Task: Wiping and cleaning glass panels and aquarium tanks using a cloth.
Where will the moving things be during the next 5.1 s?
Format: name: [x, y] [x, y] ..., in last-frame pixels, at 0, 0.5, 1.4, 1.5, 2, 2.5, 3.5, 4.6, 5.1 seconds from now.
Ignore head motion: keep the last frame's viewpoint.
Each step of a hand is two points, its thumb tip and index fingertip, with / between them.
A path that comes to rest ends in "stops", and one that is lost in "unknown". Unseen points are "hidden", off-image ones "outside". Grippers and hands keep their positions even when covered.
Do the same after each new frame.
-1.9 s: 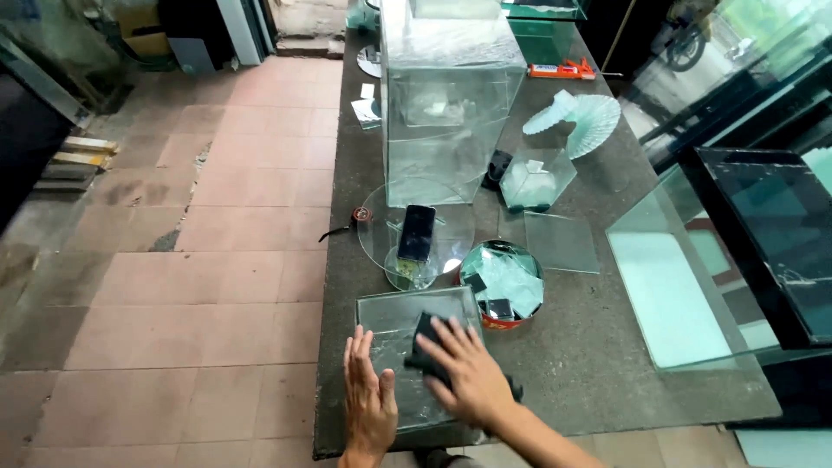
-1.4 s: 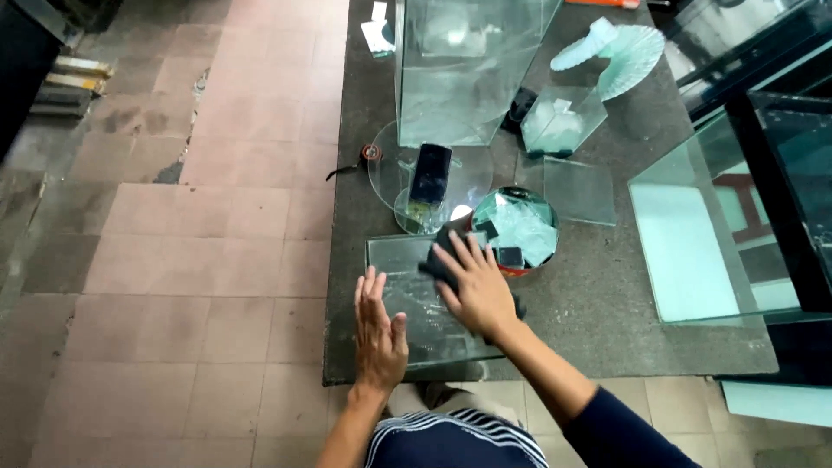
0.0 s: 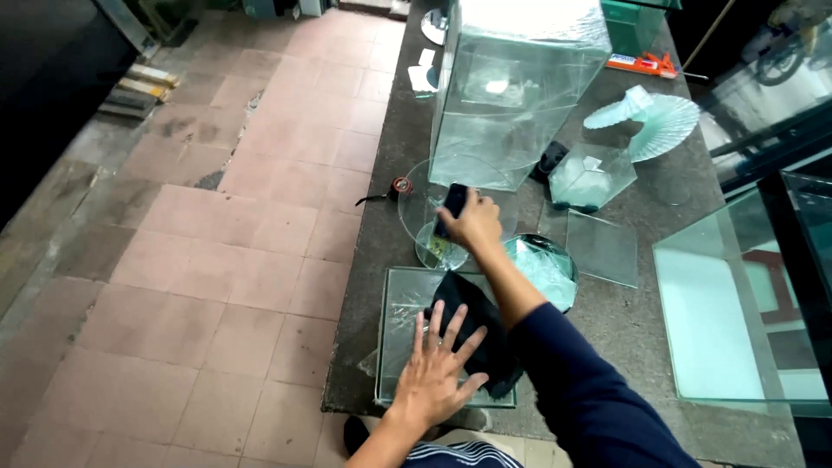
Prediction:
black cleaning cloth: [476, 331] [476, 331] [476, 331] [476, 331] [472, 294] [453, 307] [430, 359] [448, 291] [417, 315]
black smartphone: [451, 211] [505, 229] [571, 380] [577, 395] stops
left hand: [486, 375]/[488, 326] [480, 372]/[481, 332] [431, 344]/[423, 305] [407, 333]/[389, 296] [394, 327]/[374, 298] [394, 328]/[375, 298] [385, 335]/[376, 302] [384, 328]/[381, 302] [382, 327]/[381, 300]
right hand: [437, 207]/[469, 191] [489, 236]/[526, 194] [534, 317]/[560, 291] [467, 340]/[477, 291] [445, 313]/[450, 276] [427, 320]/[429, 284] [423, 388]/[410, 350] [433, 303]/[431, 268] [403, 337]/[391, 298]

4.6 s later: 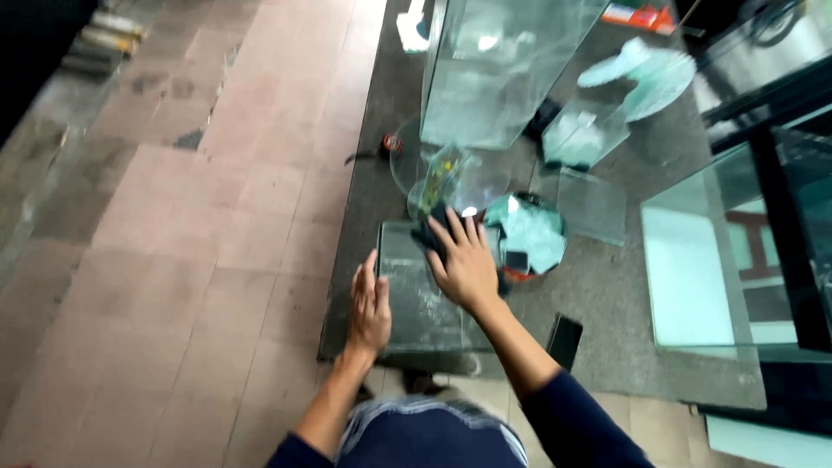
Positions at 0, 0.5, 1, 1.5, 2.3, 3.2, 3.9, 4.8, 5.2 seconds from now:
black cleaning cloth: [446, 238] [416, 261] [420, 291] [446, 291] [429, 268] [440, 301] [472, 290] [407, 298] [410, 264]
left hand: [380, 279]/[376, 254] [378, 277]/[377, 252] [375, 276]/[376, 252] [370, 284]/[367, 257] [370, 279]/[369, 254] [376, 286]/[372, 257] [377, 282]/[375, 256] [369, 279]/[358, 252] [374, 275]/[365, 250]
right hand: [429, 256]/[426, 220] [399, 288]/[387, 250] [410, 325]/[396, 286] [428, 325]/[420, 281] [405, 296]/[397, 254] [422, 335]/[417, 290] [461, 319]/[457, 276] [398, 330]/[387, 287] [396, 281]/[395, 242]

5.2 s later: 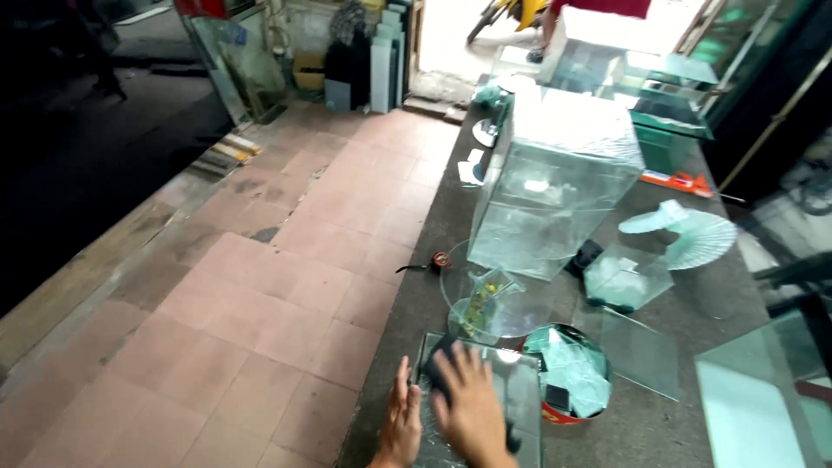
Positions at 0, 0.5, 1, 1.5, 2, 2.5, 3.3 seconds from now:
black cleaning cloth: [450, 377] [500, 373] [490, 372] [494, 378] [495, 381] [493, 363] [501, 385]
left hand: [412, 383]/[405, 357] [411, 383]/[397, 359] [386, 386]/[369, 362] [395, 385]/[369, 362] [399, 386]/[377, 365] [409, 384]/[397, 363] [265, 401]/[283, 394]
right hand: [432, 393]/[437, 353] [476, 386]/[487, 348] [469, 398]/[477, 356] [477, 401]/[481, 362] [478, 406]/[481, 363] [465, 378]/[478, 343] [483, 373]/[511, 363]

